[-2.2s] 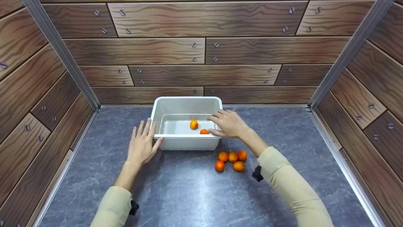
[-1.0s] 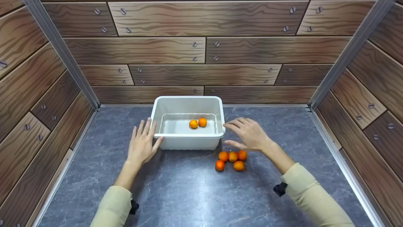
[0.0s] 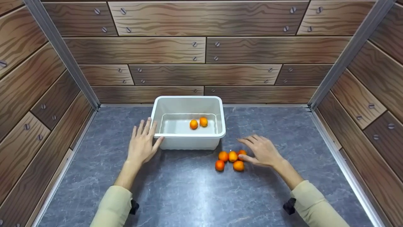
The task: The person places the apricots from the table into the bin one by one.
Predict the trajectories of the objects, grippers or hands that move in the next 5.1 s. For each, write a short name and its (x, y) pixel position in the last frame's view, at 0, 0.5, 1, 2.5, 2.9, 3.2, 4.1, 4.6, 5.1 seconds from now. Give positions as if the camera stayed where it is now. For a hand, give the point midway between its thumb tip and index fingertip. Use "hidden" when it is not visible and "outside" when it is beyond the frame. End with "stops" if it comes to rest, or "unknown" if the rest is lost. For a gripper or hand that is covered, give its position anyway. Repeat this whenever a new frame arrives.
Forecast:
red-orange apricot: (242, 154) (242, 154) (242, 154) (244, 152) (247, 152) (247, 150) (239, 139) (233, 132) (231, 142)
right hand: (243, 150) (245, 154) (245, 156) (248, 154) (251, 154) (251, 152) (242, 141) (235, 135) (236, 133)

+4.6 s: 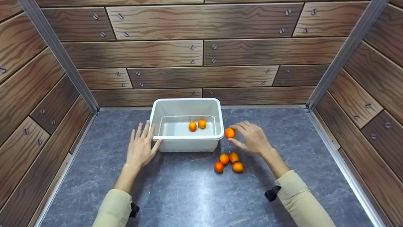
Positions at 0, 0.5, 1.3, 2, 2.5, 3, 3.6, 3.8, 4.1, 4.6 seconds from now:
red-orange apricot: (230, 133) (228, 143) (228, 143) (228, 143) (228, 143) (225, 139) (225, 138) (227, 135) (229, 130) (230, 121)
right hand: (234, 136) (234, 135) (241, 149) (235, 147) (231, 142) (231, 143) (232, 141) (233, 138) (234, 133) (235, 125)

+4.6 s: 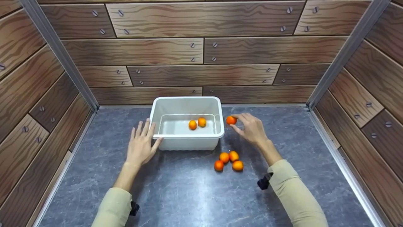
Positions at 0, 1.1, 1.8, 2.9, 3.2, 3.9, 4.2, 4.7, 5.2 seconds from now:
red-orange apricot: (231, 120) (213, 117) (204, 123) hidden hidden hidden hidden hidden hidden
right hand: (236, 124) (217, 121) (209, 127) (216, 135) (221, 141) (234, 153) (237, 159) (240, 166) (241, 168)

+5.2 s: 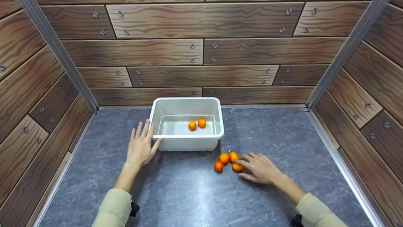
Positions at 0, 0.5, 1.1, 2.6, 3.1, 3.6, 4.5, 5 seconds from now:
orange apricot: (237, 166) (237, 166) (238, 168) (229, 148) (223, 141) (218, 132) (210, 126) (210, 124)
right hand: (241, 169) (240, 171) (240, 170) (232, 149) (227, 143) (222, 135) (214, 129) (212, 128)

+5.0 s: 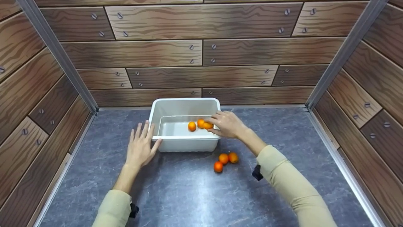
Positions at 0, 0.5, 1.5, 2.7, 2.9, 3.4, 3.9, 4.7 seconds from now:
orange apricot: (208, 125) (208, 125) (202, 134) stops
right hand: (211, 129) (212, 129) (213, 131) (230, 141) (233, 144) (236, 151) (236, 158) (235, 160)

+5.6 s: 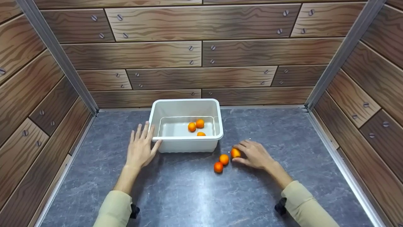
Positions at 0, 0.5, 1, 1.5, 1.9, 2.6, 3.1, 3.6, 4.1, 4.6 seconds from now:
yellow-orange apricot: (236, 153) (236, 146) (234, 138) (231, 134) (224, 128) (214, 123) (211, 123) (210, 123) (208, 130) (208, 130)
right hand: (238, 156) (238, 148) (236, 141) (232, 136) (226, 130) (217, 128) (214, 127) (214, 128) (213, 129) (216, 127)

